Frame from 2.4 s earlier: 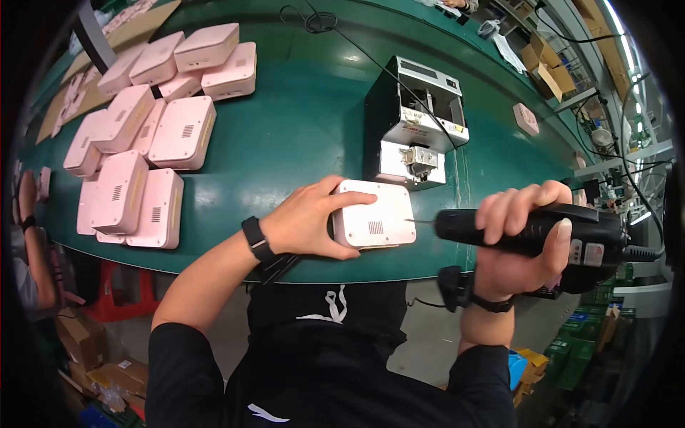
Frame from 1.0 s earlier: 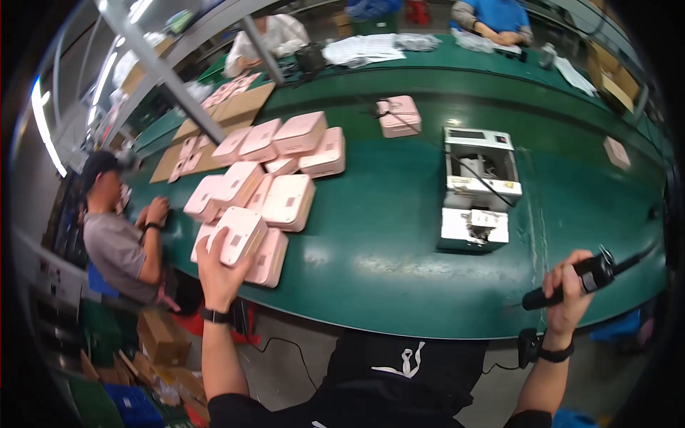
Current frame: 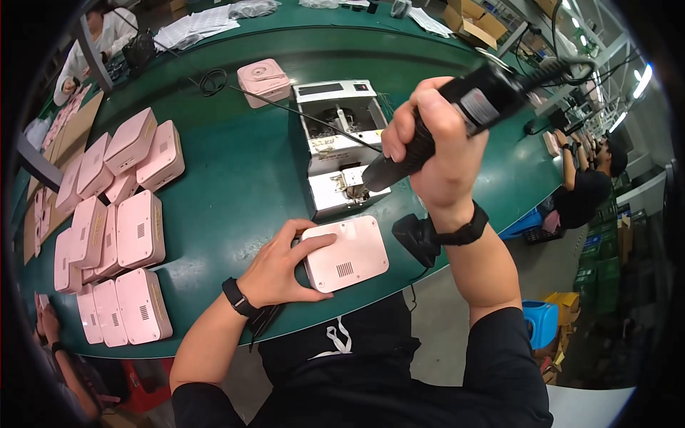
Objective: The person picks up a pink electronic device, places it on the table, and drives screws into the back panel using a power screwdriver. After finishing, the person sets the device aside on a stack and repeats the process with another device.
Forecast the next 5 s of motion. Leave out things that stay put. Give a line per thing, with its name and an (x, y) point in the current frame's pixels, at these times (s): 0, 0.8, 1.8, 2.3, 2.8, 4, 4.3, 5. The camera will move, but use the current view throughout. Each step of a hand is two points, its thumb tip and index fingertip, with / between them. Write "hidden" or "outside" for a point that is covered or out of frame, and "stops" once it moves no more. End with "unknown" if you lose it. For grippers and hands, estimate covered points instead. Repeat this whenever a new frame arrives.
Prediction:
black power screwdriver: (444, 126) (454, 172) (439, 145) (412, 150) (414, 159) (446, 149) (428, 162) (379, 232)
pink electronic device: (346, 254) (344, 253) (341, 248) (342, 251) (343, 252) (359, 273) stops
left hand: (326, 293)/(332, 238) (326, 293)/(333, 239) (325, 288)/(327, 232) (325, 289)/(329, 233) (326, 291)/(334, 238) (335, 308)/(356, 264) unknown
right hand: (429, 95)/(419, 96) (442, 153)/(432, 154) (425, 113)/(409, 119) (393, 131)/(381, 136) (404, 138)/(390, 140) (454, 108)/(422, 109) (440, 117)/(407, 123) (355, 244)/(364, 207)

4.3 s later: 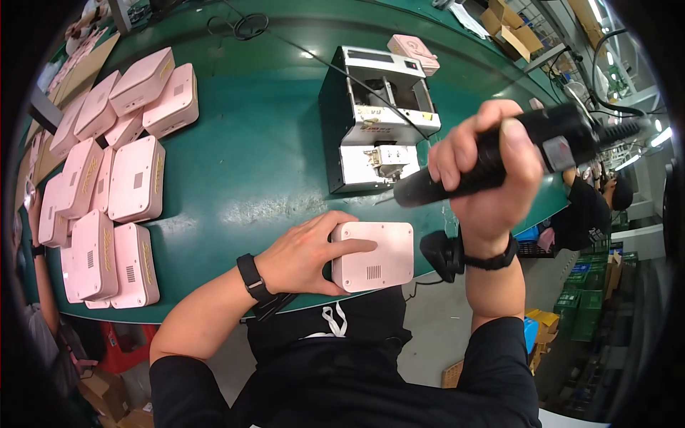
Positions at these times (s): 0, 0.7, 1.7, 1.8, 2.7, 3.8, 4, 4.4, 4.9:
black power screwdriver: (496, 159) (458, 225) (415, 174) (412, 174) (556, 273) (526, 298) (523, 299) (521, 294) (528, 243)
pink electronic device: (372, 258) (369, 258) (374, 277) (374, 276) (363, 223) stops
right hand: (518, 118)/(481, 114) (444, 236)/(430, 192) (383, 171)/(383, 148) (383, 172)/(384, 148) (593, 290)/(570, 236) (571, 320)/(538, 248) (566, 320)/(529, 250) (557, 308)/(513, 253) (545, 228)/(524, 209)

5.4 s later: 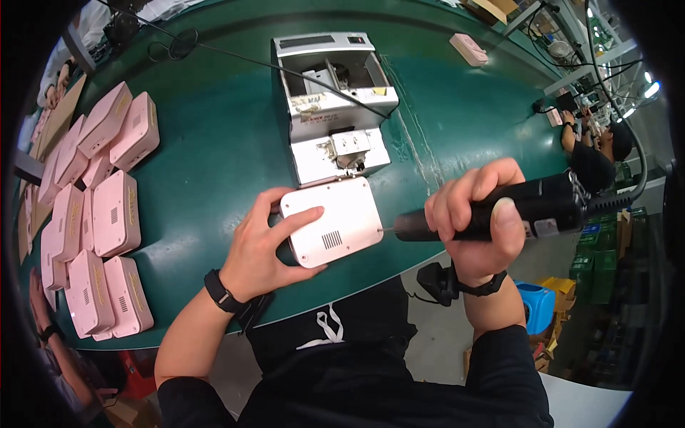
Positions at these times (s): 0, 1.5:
black power screwdriver: (490, 213) (453, 234)
right hand: (506, 207)/(481, 190) (468, 229)/(436, 201)

